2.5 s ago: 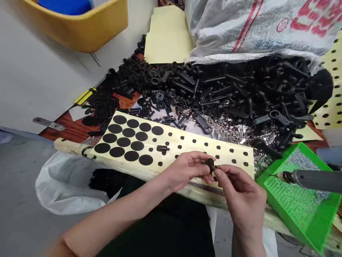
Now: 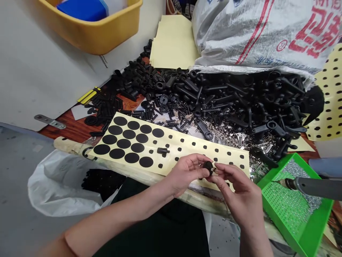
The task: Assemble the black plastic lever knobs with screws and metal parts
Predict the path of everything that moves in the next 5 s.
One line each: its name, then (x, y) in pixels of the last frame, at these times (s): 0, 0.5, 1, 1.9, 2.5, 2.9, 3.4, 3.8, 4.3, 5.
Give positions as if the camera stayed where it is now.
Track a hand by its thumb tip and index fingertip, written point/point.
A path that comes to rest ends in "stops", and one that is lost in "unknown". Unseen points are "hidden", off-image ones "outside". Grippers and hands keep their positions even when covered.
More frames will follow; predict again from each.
round black cap with metal pin: (208, 168) (208, 173) (202, 180) (215, 168) (201, 166) (201, 167) (199, 168) (200, 170) stops
black flanged plastic sleeve: (163, 151) (163, 151) (163, 151) (196, 163) (195, 166) (197, 169) (196, 170) (197, 169) (199, 170) (199, 171)
left hand: (215, 173)/(212, 164) (218, 190)/(211, 169) (198, 186)/(196, 164) (198, 170)/(193, 162) (194, 170)/(193, 169) (190, 171)/(193, 174) (188, 171)/(191, 173) (195, 172)/(194, 172) stops
right hand: (215, 176)/(216, 167) (214, 179)/(216, 176) (210, 181)/(209, 180) (220, 172)/(219, 172) (204, 169)/(205, 170) (201, 172)/(205, 165) (197, 171)/(202, 163) (202, 177)/(203, 161) (205, 177)/(205, 162) (199, 180)/(204, 162)

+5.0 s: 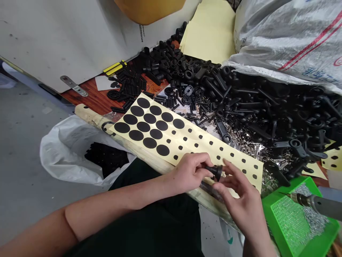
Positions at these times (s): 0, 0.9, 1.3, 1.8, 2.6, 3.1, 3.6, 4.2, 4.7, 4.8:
round black cap with metal pin: (219, 173) (222, 168) (225, 168) (249, 170) (252, 174) (246, 174) (241, 169) (242, 170) (241, 168) (239, 170)
black flanged plastic sleeve: (212, 171) (218, 168) (221, 169) (244, 169) (250, 174) (241, 175) (241, 168) hidden hidden hidden
black plastic lever handle: (223, 132) (223, 132) (223, 132) (228, 141) (242, 165) (219, 167) (224, 168) (231, 168) stops
left hand: (210, 172)/(210, 172) (216, 174)/(213, 165) (218, 171)/(220, 173) (241, 134)/(226, 125) (236, 167)/(229, 157) (232, 168)/(228, 156) (229, 174)/(228, 158) (230, 175)/(234, 161) (237, 172)/(239, 165) (239, 173)/(239, 166)
right hand: (214, 180)/(220, 163) (228, 179)/(225, 179) (231, 173)/(227, 169) (254, 175)/(249, 173) (257, 173)/(248, 170) (250, 176)/(247, 174) (245, 175)/(246, 172) (242, 177)/(246, 176) (238, 177)/(243, 174) (239, 180)/(245, 175)

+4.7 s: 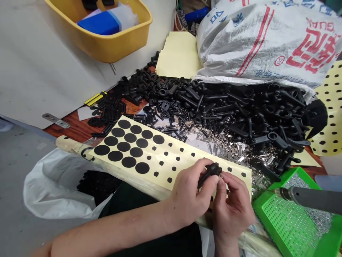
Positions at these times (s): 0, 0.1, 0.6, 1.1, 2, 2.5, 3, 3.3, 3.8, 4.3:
round black cap with metal pin: (218, 171) (216, 174) (223, 188) (214, 180) (232, 200) (235, 190) (228, 183) (239, 192) (234, 190) (233, 189)
black plastic lever handle: (208, 174) (206, 174) (215, 186) (203, 181) (221, 196) (220, 203) (214, 196) (227, 201) (224, 193) (223, 192)
grey electric screwdriver: (316, 199) (316, 199) (316, 199) (316, 199) (316, 199) (316, 199) (316, 199) hidden hidden outside
left hand: (213, 177)/(216, 169) (214, 177)/(215, 170) (218, 194)/(226, 179) (214, 185)/(217, 179) (231, 199)/(226, 189) (235, 194)/(240, 192) (227, 185)/(232, 190) (249, 196)/(237, 189) (244, 195)/(233, 186) (240, 193)/(232, 187)
right hand: (218, 182)/(221, 178) (218, 184)/(222, 179) (223, 189)/(224, 178) (219, 184)/(218, 179) (230, 209)/(244, 211) (252, 219)/(255, 215) unknown

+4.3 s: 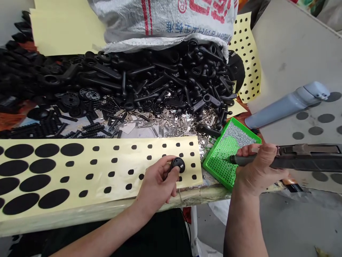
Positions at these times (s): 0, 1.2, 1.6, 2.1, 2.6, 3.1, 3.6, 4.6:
grey electric screwdriver: (294, 158) (268, 175) (250, 169) (249, 167) (246, 162) (298, 160) (297, 154) (296, 152)
right hand: (270, 143)/(263, 153) outside/(271, 172) unknown

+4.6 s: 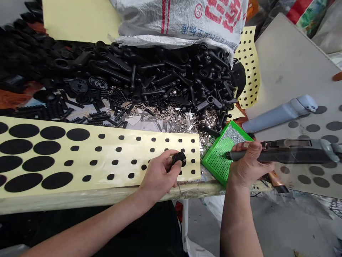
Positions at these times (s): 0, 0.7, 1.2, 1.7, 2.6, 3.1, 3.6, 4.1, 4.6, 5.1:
round black cap with metal pin: (180, 159) (181, 160) (181, 160) (180, 160) (180, 159) (179, 159) (181, 160) (165, 155) (150, 162) (150, 162)
black plastic lever handle: (173, 164) (173, 165) (174, 164) (173, 164) (174, 164) (173, 165) (174, 164) (159, 166) (141, 174) (141, 172)
grey electric screwdriver: (286, 153) (287, 154) (286, 153) (272, 154) (233, 156) (224, 152) (230, 142) (240, 133) stops
left hand: (183, 162)/(182, 155) (184, 164)/(182, 156) (184, 163)/(182, 156) (183, 163)/(185, 158) (181, 164)/(183, 160) (179, 163)/(182, 161) (180, 163)/(182, 157) (169, 172)/(171, 151) (152, 177)/(157, 156) (152, 178)/(159, 154)

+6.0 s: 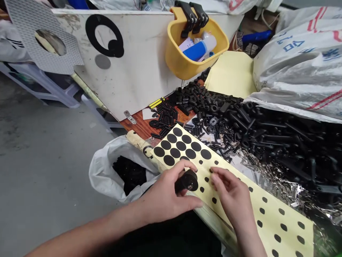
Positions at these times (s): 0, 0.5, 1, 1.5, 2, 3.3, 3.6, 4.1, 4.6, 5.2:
round black cap with metal pin: (191, 181) (196, 165) (197, 164) (196, 165) (198, 159) hidden hidden hidden hidden hidden
black plastic lever handle: (182, 185) (192, 167) (193, 166) (193, 167) (194, 161) (219, 182) stops
round black sticker: (206, 154) (206, 154) (202, 154) (200, 154) (201, 156) (228, 181) (228, 182) (229, 182) (227, 181) (226, 181)
left hand: (201, 201)/(198, 175) (192, 168)/(201, 160) (192, 169)/(201, 158) (191, 168)/(199, 159) (192, 166)/(205, 158) (228, 191)/(230, 179) (227, 192)/(230, 179) (226, 191)/(230, 181) (226, 193)/(231, 182) (228, 185)/(232, 183)
right hand: (211, 174)/(210, 169) (206, 158)/(206, 160) (206, 158)/(206, 157) (203, 158)/(204, 159) (204, 161)/(205, 161) (237, 187)/(249, 179) (236, 187)/(249, 179) (236, 187)/(247, 179) (234, 186)/(249, 181) (230, 186)/(236, 182)

